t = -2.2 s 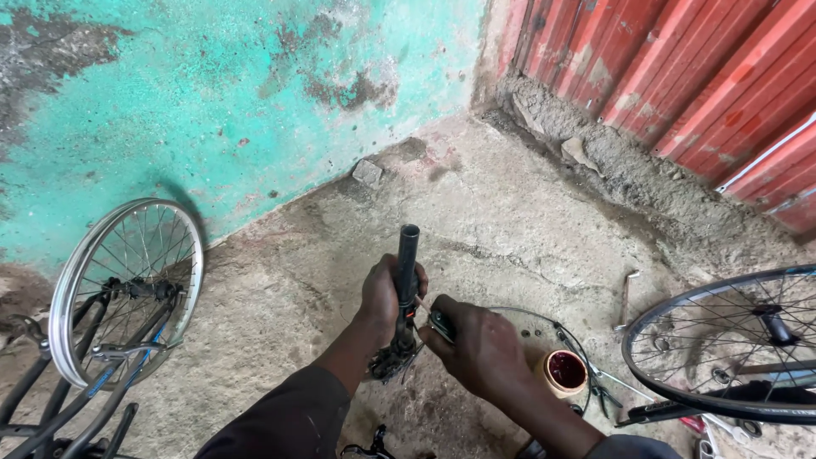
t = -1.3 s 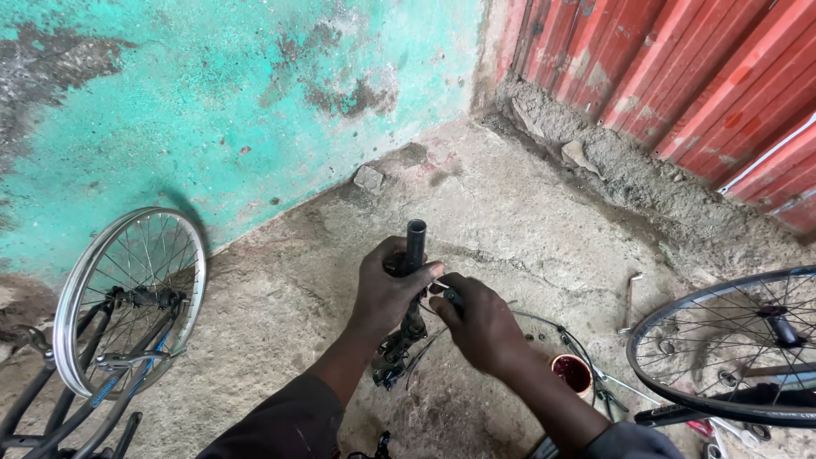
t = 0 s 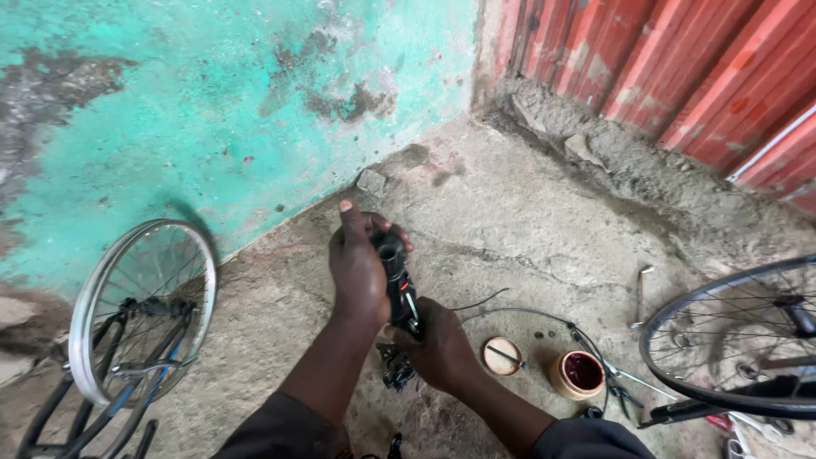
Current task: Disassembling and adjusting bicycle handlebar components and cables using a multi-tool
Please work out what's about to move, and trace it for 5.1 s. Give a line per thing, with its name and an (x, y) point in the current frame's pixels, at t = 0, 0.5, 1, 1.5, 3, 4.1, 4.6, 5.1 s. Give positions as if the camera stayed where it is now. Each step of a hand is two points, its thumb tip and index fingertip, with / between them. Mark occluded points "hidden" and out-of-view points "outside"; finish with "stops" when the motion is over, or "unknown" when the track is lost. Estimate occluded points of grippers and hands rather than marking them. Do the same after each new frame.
black handlebar with stem: (400, 312) (396, 323) (398, 326) (410, 356) (457, 319) (516, 272) (501, 276) (506, 279)
folding multi-tool: (414, 324) (407, 330) (404, 332) hidden (539, 332) (583, 295) (567, 300) (573, 303)
black gear shifter with red indicator and cable: (395, 265) (396, 253) (386, 249) (306, 213) (233, 220) hidden hidden (458, 445)
black gear shifter with coiled cable: (394, 361) (392, 365) (392, 366) (388, 367) (414, 314) (490, 267) (477, 271) (482, 274)
left hand: (343, 205)/(386, 232) (335, 184)/(395, 222) (321, 185)/(382, 216) (240, 176)/(295, 198) (258, 164)/(282, 187) (466, 407)/(456, 414) (473, 450)/(458, 436) (449, 347)/(428, 334)
right hand: (391, 334)/(401, 329) (378, 338)/(392, 334) (381, 334)/(392, 329) (404, 361)/(401, 362) (503, 269)/(495, 282) (587, 227)/(568, 240) (568, 236)/(550, 247) (564, 231)/(546, 245)

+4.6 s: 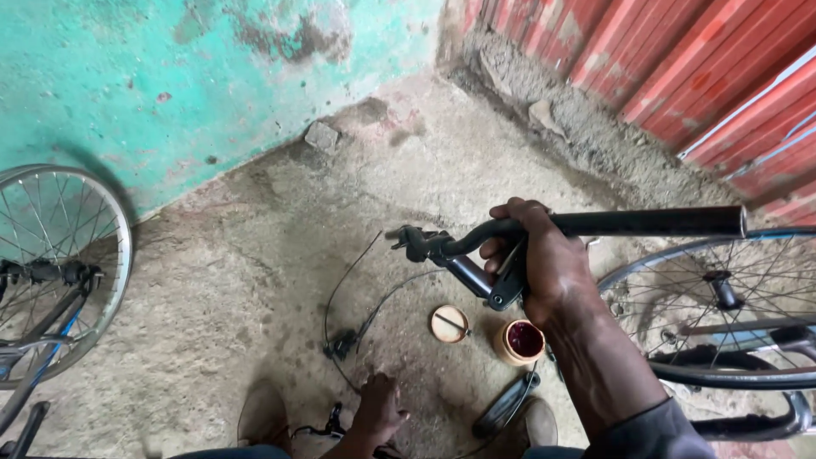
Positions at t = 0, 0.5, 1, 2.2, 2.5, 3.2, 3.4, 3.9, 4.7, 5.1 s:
black handlebar with stem: (440, 249) (445, 253) (386, 224) (199, 170) (194, 173) (216, 174) (178, 122) (149, 149) (125, 171) (175, 207)
folding multi-tool: (509, 278) (515, 282) (582, 237) (405, 281) (404, 286) (406, 282) (408, 271) (396, 285) (328, 321) (350, 309)
black gear shifter with coiled cable: (414, 242) (419, 245) hidden (325, 243) (328, 243) (326, 222) (323, 199) (295, 217) (288, 184) (306, 194)
left hand: (409, 417)/(396, 404) (388, 319)/(368, 304) (424, 234)/(402, 216) (188, 132)/(218, 153) (191, 137)/(223, 159) (173, 136)/(212, 141) (169, 126)/(214, 89) (222, 135)/(283, 186) (204, 132)/(261, 169) (222, 166)/(240, 190)
right hand: (516, 207)/(495, 219) (512, 202)/(491, 216) (618, 133)/(546, 152) (360, 286)/(374, 270) (376, 257)/(383, 263) (371, 287)/(381, 270) (371, 268)/(376, 256) (358, 291)/(380, 270) (337, 269)/(324, 269) (356, 267)/(346, 274)

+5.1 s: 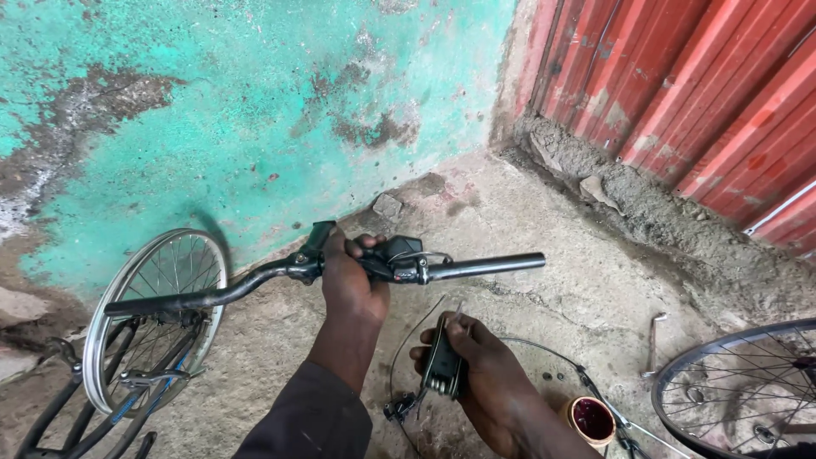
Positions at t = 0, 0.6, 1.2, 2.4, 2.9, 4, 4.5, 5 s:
black handlebar with stem: (305, 265) (299, 257) (313, 257) (329, 271) (318, 267) (339, 263) (333, 258) (328, 258)
folding multi-tool: (445, 358) (438, 358) (440, 350) (446, 351) (452, 344) (467, 345) stops
black gear shifter with coiled cable: (403, 258) (411, 256) (423, 262) (444, 265) (418, 265) (424, 270) (418, 272) (418, 273)
left hand: (339, 234)/(354, 253) (334, 222)/(357, 262) (354, 222)/(378, 266) (381, 242)/(402, 286) (362, 238)/(381, 275) (382, 236)/(389, 278) (377, 239)/(384, 271) (371, 236)/(380, 270)
right hand: (451, 321)/(440, 327) (442, 301)/(427, 324) (448, 299)/(431, 315) (462, 297)/(443, 323) (451, 293)/(434, 311) (469, 304)/(437, 311) stops

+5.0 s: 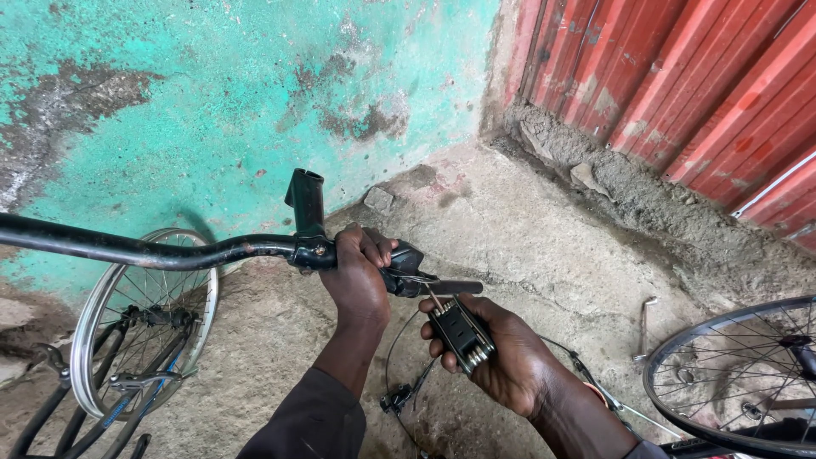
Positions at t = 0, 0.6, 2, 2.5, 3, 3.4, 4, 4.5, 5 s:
black handlebar with stem: (314, 252) (328, 253) (349, 256) (333, 253) (364, 254) (335, 248) (305, 233) (388, 236) (391, 246)
folding multi-tool: (460, 335) (459, 342) (448, 327) (439, 349) (445, 337) (435, 336) (485, 318) (479, 357) (467, 370)
black gear shifter with coiled cable: (405, 265) (411, 275) (417, 277) (408, 276) (420, 284) (403, 263) (384, 277) (435, 326) (427, 344)
left hand: (357, 230)/(367, 263) (372, 231)/(379, 271) (387, 236)/(389, 272) (376, 232)/(374, 266) (401, 235)/(394, 257) (375, 224)/(369, 239) (353, 221)/(347, 242) (424, 248)/(423, 277) (412, 227)/(427, 265)
right hand: (460, 294)/(424, 307) (454, 307)/(436, 301) (441, 321)/(432, 310) (441, 315)/(424, 313) (436, 346)/(433, 326) (444, 315)/(423, 318) (449, 322)/(466, 323) (436, 320)/(437, 295) (425, 338)/(419, 315)

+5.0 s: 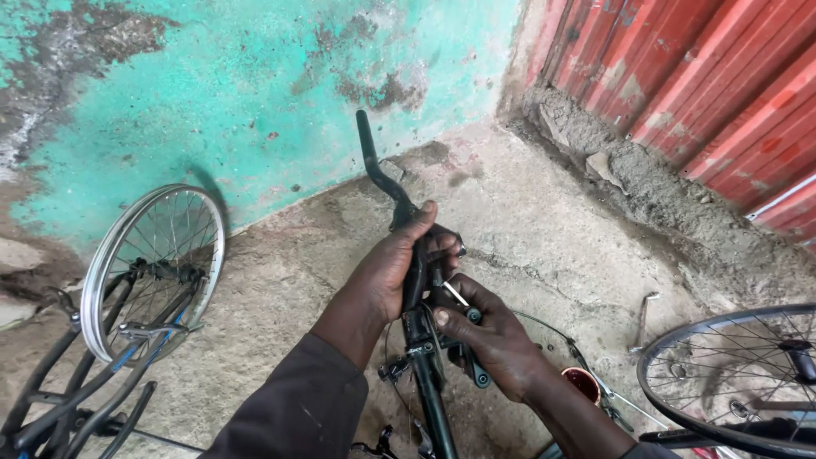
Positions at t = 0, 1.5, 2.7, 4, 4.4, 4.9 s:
black handlebar with stem: (407, 219) (382, 259) (470, 385) (317, 356) stops
folding multi-tool: (474, 347) (545, 295) (547, 290) (549, 279) (606, 298) (556, 339)
black gear shifter with coiled cable: (436, 319) (512, 303) (517, 297) (512, 291) (549, 279) (515, 309)
left hand: (429, 201)/(442, 241) (404, 262)/(399, 277) (480, 398)/(469, 397) (416, 236)/(417, 242) (508, 223)/(501, 226) (504, 269)/(515, 304)
right hand: (435, 312)/(429, 290) (503, 294)/(508, 292) (516, 291)/(528, 295) (511, 280)/(521, 281) (552, 262)/(553, 271) (511, 293)/(513, 296)

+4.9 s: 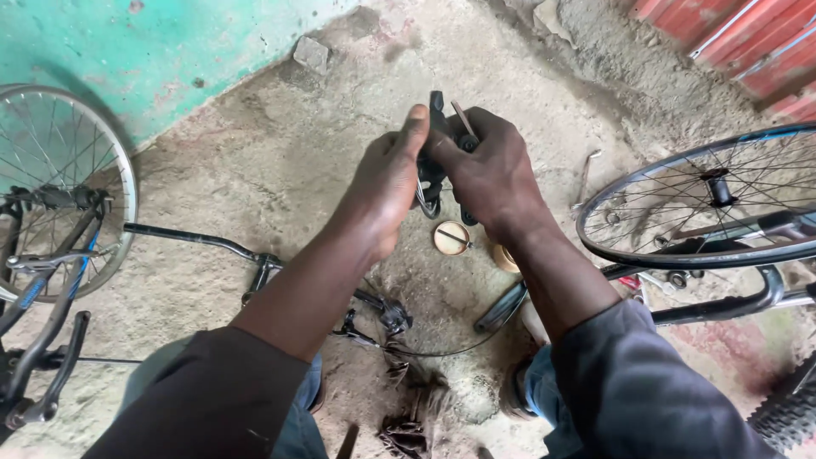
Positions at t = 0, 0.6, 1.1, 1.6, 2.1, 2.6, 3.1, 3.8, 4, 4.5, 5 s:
folding multi-tool: (468, 172) (503, 219) (456, 235) (472, 212) (450, 266) (445, 278) (436, 298) stops
black gear shifter with coiled cable: (431, 156) (425, 178) (379, 166) (388, 159) (359, 171) (369, 157) (395, 153) (401, 176) (402, 177) (414, 190) (399, 190)
left hand: (411, 106)/(435, 154) (408, 137)/(426, 153) (339, 106)/(381, 117) (416, 180)/(409, 126) (386, 167)/(373, 165) (398, 158)/(382, 153) (351, 126)/(362, 123) (371, 120)/(398, 150) (378, 118)/(402, 159) (380, 129)/(392, 136) (373, 117)/(394, 164)
right hand: (423, 135)/(429, 143) (483, 150)/(460, 152) (427, 179)/(436, 176) (440, 171)/(442, 162) (437, 260)/(446, 246) (426, 179)/(416, 190) (436, 166)/(426, 149) (465, 111)/(460, 84) (440, 134)/(429, 129) (436, 151)/(422, 148) (417, 148)/(411, 143)

